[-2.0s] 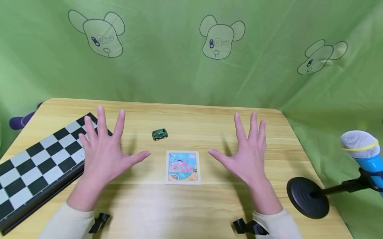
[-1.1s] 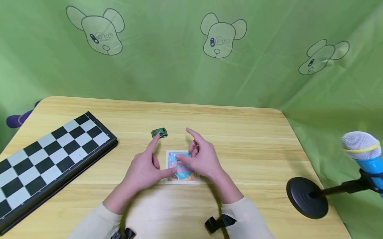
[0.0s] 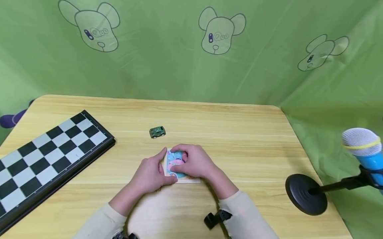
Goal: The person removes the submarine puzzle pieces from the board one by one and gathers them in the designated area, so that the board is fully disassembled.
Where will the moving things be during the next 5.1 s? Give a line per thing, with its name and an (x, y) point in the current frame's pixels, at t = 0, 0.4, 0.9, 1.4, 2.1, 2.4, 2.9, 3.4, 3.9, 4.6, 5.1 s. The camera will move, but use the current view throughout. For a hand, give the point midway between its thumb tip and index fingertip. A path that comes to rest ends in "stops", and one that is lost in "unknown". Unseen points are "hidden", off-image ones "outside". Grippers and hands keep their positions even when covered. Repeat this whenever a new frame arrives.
blue corner puzzle piece with purple marking: (171, 155) (171, 155) (171, 155) (171, 155) (171, 155) (171, 155) (172, 154) (178, 156) (197, 152) (207, 150) (207, 149)
right hand: (181, 159) (180, 160) (180, 159) (181, 158) (185, 158) (185, 156) (184, 155) (190, 157) (209, 153) (219, 149) (219, 149)

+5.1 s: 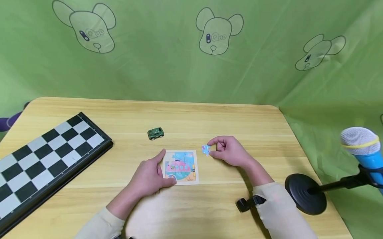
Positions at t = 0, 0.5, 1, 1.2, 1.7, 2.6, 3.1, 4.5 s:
right hand: (218, 149) (208, 153) (192, 156) stops

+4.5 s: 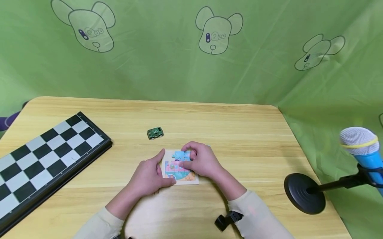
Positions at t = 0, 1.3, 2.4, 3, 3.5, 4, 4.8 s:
light blue edge puzzle piece: (178, 155) (175, 159) (174, 161) (204, 157) (220, 151) (219, 149) hidden
right hand: (190, 157) (189, 159) (186, 162) (216, 158) (231, 152) (230, 150) (212, 154)

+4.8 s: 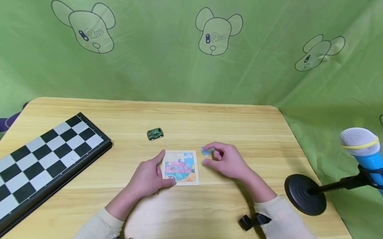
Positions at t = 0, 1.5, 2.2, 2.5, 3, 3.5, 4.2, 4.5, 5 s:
blue corner puzzle piece with pale pink spot: (189, 157) (188, 159) (186, 160) (186, 160) (197, 159) (218, 154) (232, 150) stops
right hand: (212, 155) (194, 164) (196, 161) (197, 161) (207, 161) (227, 156) (241, 152) (242, 152) (235, 153)

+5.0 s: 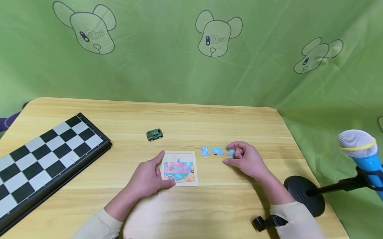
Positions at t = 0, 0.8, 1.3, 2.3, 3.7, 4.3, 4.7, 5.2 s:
right hand: (234, 154) (193, 161) (181, 166) (182, 167) stops

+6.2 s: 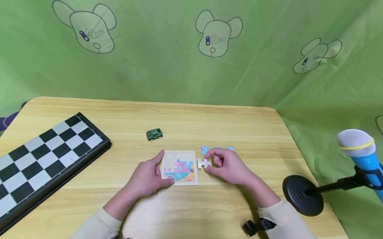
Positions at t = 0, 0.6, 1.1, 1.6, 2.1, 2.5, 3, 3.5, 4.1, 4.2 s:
pink submarine body puzzle piece: (179, 165) (179, 165) (179, 165) (179, 165) (179, 165) (179, 166) (178, 166) (179, 167) (197, 162) (200, 163)
right hand: (214, 164) (218, 163) (208, 165) (191, 167) (188, 167) (188, 167) (187, 168) (188, 169) (206, 167) (209, 167)

